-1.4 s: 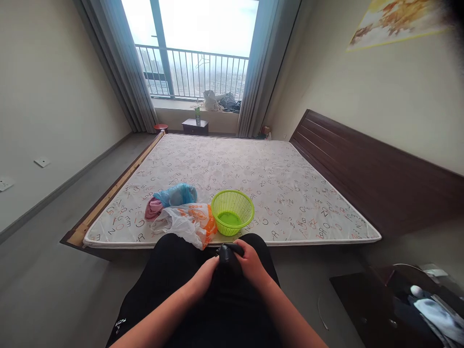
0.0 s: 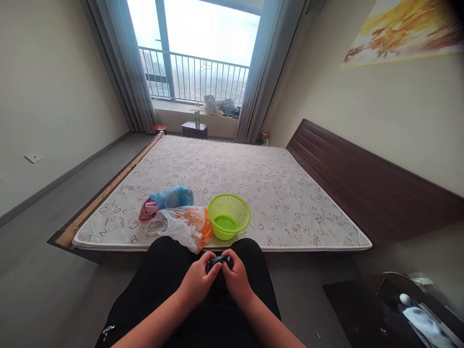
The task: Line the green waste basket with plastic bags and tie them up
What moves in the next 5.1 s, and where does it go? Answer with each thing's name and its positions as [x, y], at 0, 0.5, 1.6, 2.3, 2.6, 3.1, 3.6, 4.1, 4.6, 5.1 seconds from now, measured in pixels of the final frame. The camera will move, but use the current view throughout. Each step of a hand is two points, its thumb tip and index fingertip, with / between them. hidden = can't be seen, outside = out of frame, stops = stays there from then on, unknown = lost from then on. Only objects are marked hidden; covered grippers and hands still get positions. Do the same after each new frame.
black plastic bag: [219, 263] [222, 273] [214, 266] [218, 271] [220, 274] [208, 270] [213, 264] [217, 269] stops
left hand: [221, 263]/[219, 262] [228, 280]/[231, 259] [216, 249]/[218, 257] [221, 271]/[222, 268] [223, 282]/[227, 269] [209, 252]/[207, 256] [215, 256]/[214, 265] [220, 259]/[223, 261] [229, 287]/[228, 277] [221, 260]/[224, 268]
right hand: [221, 262]/[222, 261] [226, 254]/[219, 259] [213, 270]/[209, 266] [218, 255]/[215, 266] [222, 254]/[222, 263] [207, 277]/[206, 261] [217, 260]/[213, 269] [218, 262]/[213, 268] [221, 263]/[215, 266] [217, 273]/[213, 256]

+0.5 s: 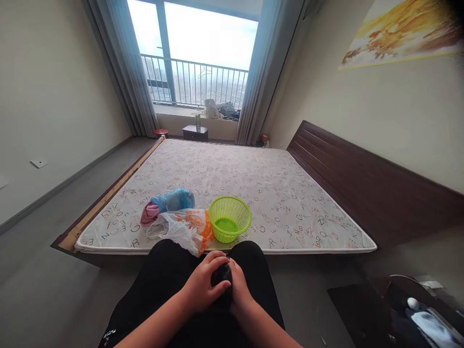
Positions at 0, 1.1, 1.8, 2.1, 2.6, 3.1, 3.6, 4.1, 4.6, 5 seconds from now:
black plastic bag: [223, 276] [214, 269] [220, 274] [221, 277] [209, 273] [214, 267] [218, 272] [218, 275] [216, 275] [215, 282]
left hand: [229, 283]/[232, 261] [217, 252]/[219, 260] [222, 274]/[223, 271] [225, 286]/[228, 272] [210, 255]/[208, 259] [216, 259]/[215, 268] [221, 262]/[224, 264] [230, 290]/[229, 281] [222, 263]/[225, 271] [217, 267]/[224, 276]
right hand: [227, 257]/[220, 262] [214, 273]/[210, 269] [219, 258]/[216, 269] [223, 257]/[223, 266] [208, 280]/[207, 264] [217, 263]/[214, 272] [219, 265]/[214, 271] [222, 266]/[216, 269] [218, 276]/[213, 259] [204, 305]/[206, 261]

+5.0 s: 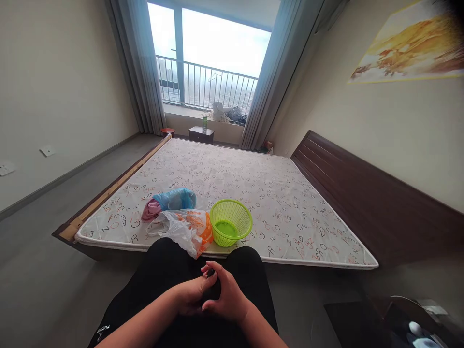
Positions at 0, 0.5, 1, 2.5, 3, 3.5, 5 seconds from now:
black plastic bag: [213, 285] [213, 280] [215, 275] [208, 265] [215, 259] [220, 254] [222, 265]
white and orange shopping bag: [184, 231] [184, 231] [184, 231] hidden hidden [213, 235] [213, 242]
left hand: [217, 270]/[222, 280] [216, 259]/[221, 286] [220, 263]/[219, 279] unknown
right hand: [201, 308]/[206, 263] [202, 294]/[206, 264] [216, 264]/[217, 276] [213, 245]/[210, 251] unknown

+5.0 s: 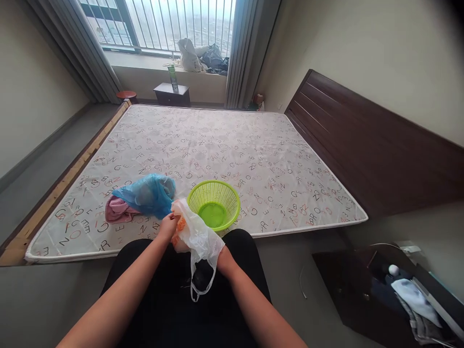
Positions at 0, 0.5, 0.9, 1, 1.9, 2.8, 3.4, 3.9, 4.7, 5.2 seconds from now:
black plastic bag: [203, 276] [209, 258] [210, 260] [201, 261] [184, 225] stops
white and orange shopping bag: [196, 237] hidden hidden hidden [170, 242] stops
blue drawstring plastic bag: [149, 195] [149, 195] [149, 195] [149, 195] [149, 196] [90, 246] [117, 284] [147, 332] [159, 314] [161, 326]
right hand: [202, 249]/[202, 236] [221, 242]/[217, 243] [220, 246]/[219, 247] [212, 249]/[212, 248] [203, 268]/[198, 270] [153, 263]/[176, 222] [182, 273]/[170, 273] [195, 304]/[188, 298] outside outside

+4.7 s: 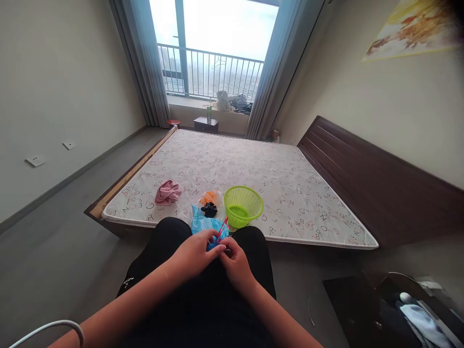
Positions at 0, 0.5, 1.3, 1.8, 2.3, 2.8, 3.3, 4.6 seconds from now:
blue drawstring plastic bag: [208, 227] [211, 231] [216, 235] [218, 237] [221, 242] [220, 236] [217, 235] [212, 234]
left hand: [222, 245]/[220, 241] [223, 253]/[225, 245] [222, 257]/[226, 255] [222, 261]/[223, 263] [220, 261]/[223, 262] [220, 245]/[220, 253] [214, 236]/[218, 243] [182, 213]/[180, 211]
right hand: [217, 249]/[217, 249] [227, 252]/[226, 254] [228, 255]/[227, 256] [234, 245]/[237, 249] [245, 240]/[243, 247] [252, 242]/[241, 246] [235, 250]/[231, 237] [254, 237]/[252, 236]

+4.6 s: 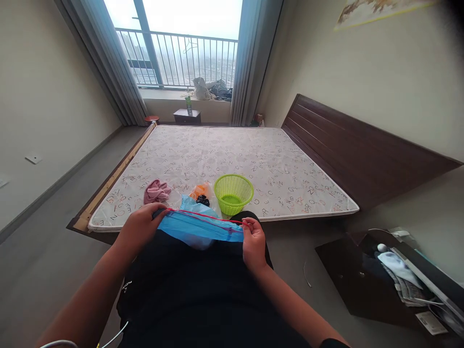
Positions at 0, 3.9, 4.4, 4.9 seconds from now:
blue drawstring plastic bag: [199, 225] [184, 182] [186, 203] [186, 203]
knotted red and white bag bundle: hidden hidden [151, 186] [164, 185]
right hand: [245, 221]/[244, 220] [177, 199]/[170, 198] [228, 233]/[223, 228] [241, 236]/[238, 234]

